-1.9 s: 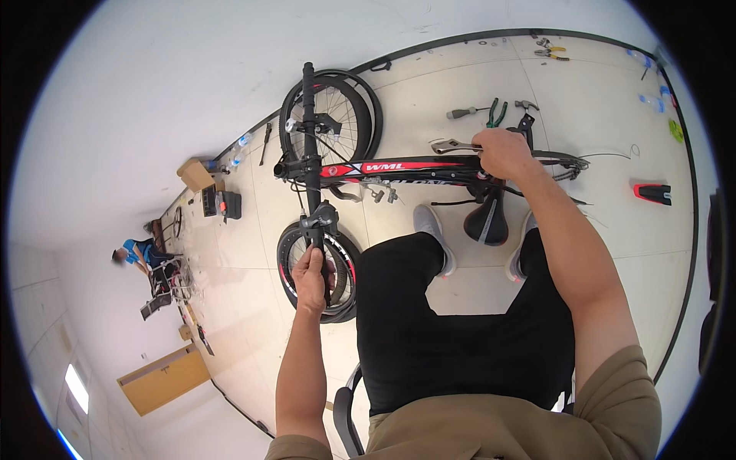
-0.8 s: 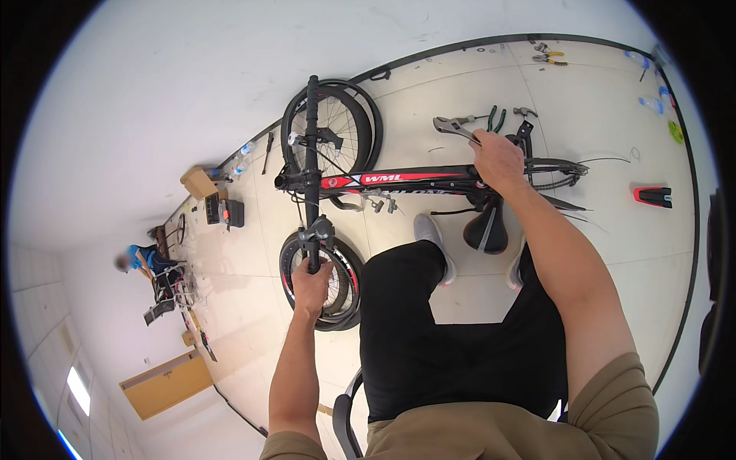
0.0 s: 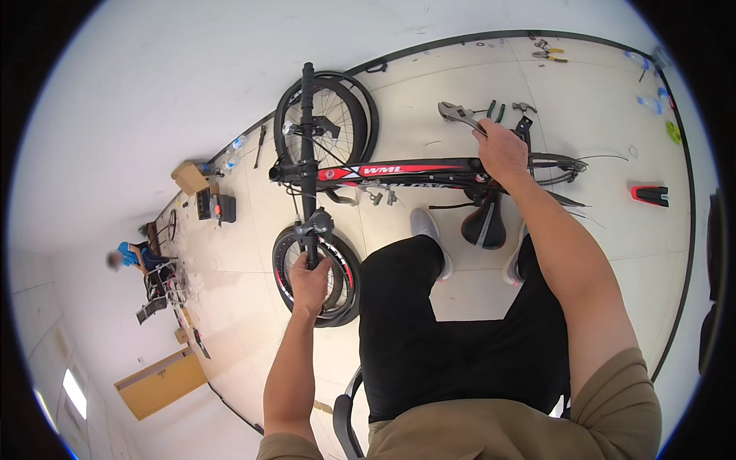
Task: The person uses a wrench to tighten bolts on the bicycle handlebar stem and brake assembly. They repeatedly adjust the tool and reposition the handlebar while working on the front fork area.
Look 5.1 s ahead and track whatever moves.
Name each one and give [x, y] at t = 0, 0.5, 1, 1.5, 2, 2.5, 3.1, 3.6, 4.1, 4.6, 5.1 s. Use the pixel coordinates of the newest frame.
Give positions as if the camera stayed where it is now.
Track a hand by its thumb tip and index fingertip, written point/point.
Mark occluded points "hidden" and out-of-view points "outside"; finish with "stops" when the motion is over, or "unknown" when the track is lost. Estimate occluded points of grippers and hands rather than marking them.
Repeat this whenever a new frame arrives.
silver adjustable wrench: [468, 120] [464, 123] [466, 123] [468, 124] [466, 124] [471, 123] [471, 124] [471, 125] [462, 126] [527, 109] [544, 129]
left hand: [328, 260]/[325, 263] [321, 251]/[304, 250] [318, 192]/[309, 197] [319, 190]/[314, 206] [319, 188]/[311, 202] [314, 202]/[304, 209] [316, 199]/[306, 211] [320, 194]/[313, 205] [300, 189]/[296, 202] [463, 161]/[449, 144] [511, 160]/[483, 158]
right hand: [479, 133]/[483, 131] [474, 135]/[480, 134] [476, 135]/[482, 135] [477, 135]/[483, 135] [474, 135]/[479, 132] [478, 135]/[485, 133] [477, 136]/[482, 129] [477, 137]/[483, 131] [470, 138]/[475, 134] [519, 108]/[512, 114] [533, 122]/[528, 122]

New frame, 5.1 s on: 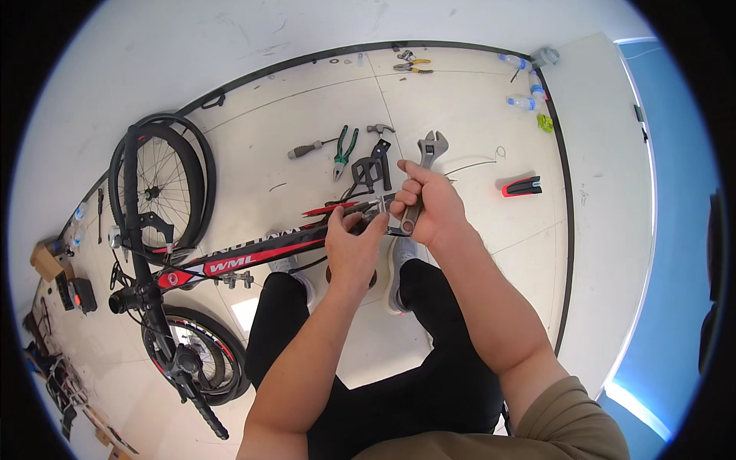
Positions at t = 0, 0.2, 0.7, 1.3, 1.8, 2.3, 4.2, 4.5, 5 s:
silver adjustable wrench: [422, 172] [414, 184] [408, 193] [418, 189] [407, 187] [389, 174] [388, 181] [407, 177] [413, 168]
left hand: [383, 214]/[345, 209] [383, 220]/[355, 207] [381, 218]/[358, 196] [380, 222]/[355, 210] [380, 221]/[375, 206] [376, 220]/[364, 191] [374, 213]/[341, 184] [344, 196]/[330, 178] [350, 208]/[343, 182]
right hand: [409, 166]/[402, 166] [401, 185]/[395, 179] [393, 196]/[388, 185] [403, 198]/[400, 181] [391, 194]/[388, 186] [377, 199]/[379, 199] [374, 192]/[376, 191] [392, 183]/[393, 184] [398, 188]/[401, 184]

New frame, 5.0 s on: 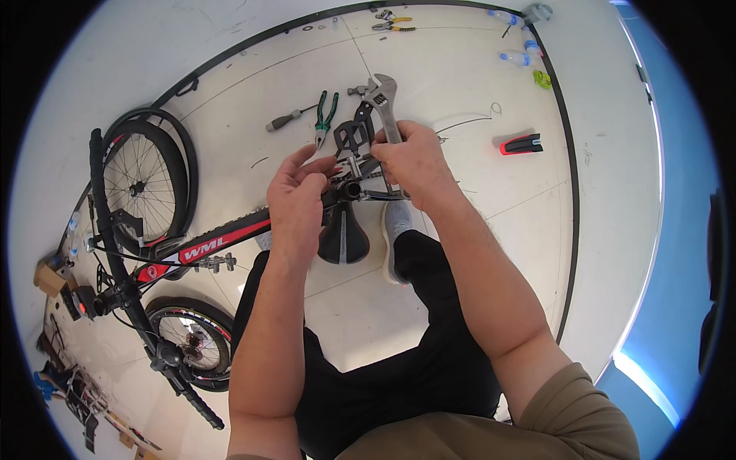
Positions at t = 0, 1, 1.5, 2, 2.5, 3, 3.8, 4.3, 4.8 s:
silver adjustable wrench: [390, 124] [375, 136] [368, 140] [363, 140] [398, 114] [318, 137] [365, 122] [344, 137] [363, 130]
left hand: [321, 174]/[314, 147] [327, 184]/[324, 151] [326, 193]/[319, 154] [320, 179]/[309, 156] [306, 164]/[305, 151] [261, 153]/[301, 154] [331, 166]/[326, 154] [331, 168]/[324, 153] [321, 155]/[330, 151]
right hand: [374, 148]/[378, 143] [367, 147]/[369, 156] [346, 156]/[359, 157] [350, 152]/[353, 153] [384, 127]/[384, 127] [333, 169]/[343, 163] [371, 154]/[384, 147] [361, 159]/[364, 161] [366, 147]/[369, 154]

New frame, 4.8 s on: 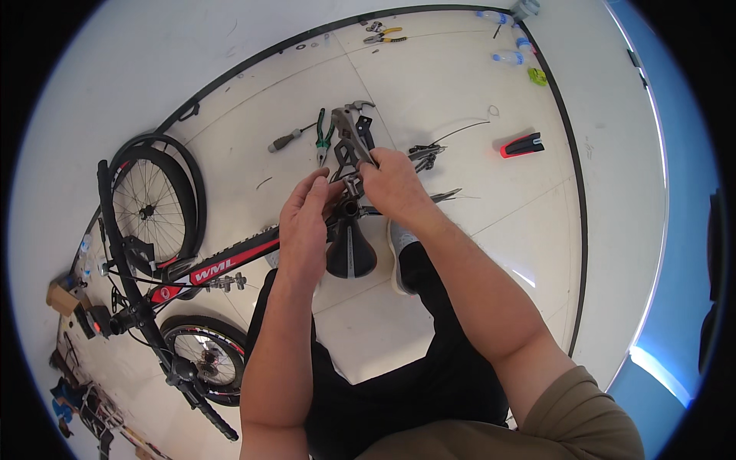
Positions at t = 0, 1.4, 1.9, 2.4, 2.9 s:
silver adjustable wrench: [359, 147] [358, 150] [360, 139] [376, 134] [366, 142]
left hand: [319, 176]/[328, 170] [293, 183]/[297, 178] [309, 180]/[312, 166] [326, 176]/[323, 170] [327, 170]/[328, 169]
right hand: [363, 164]/[367, 170] [344, 175]/[348, 171] [342, 173]/[356, 168] [369, 169]/[385, 159] [375, 164]/[382, 171]

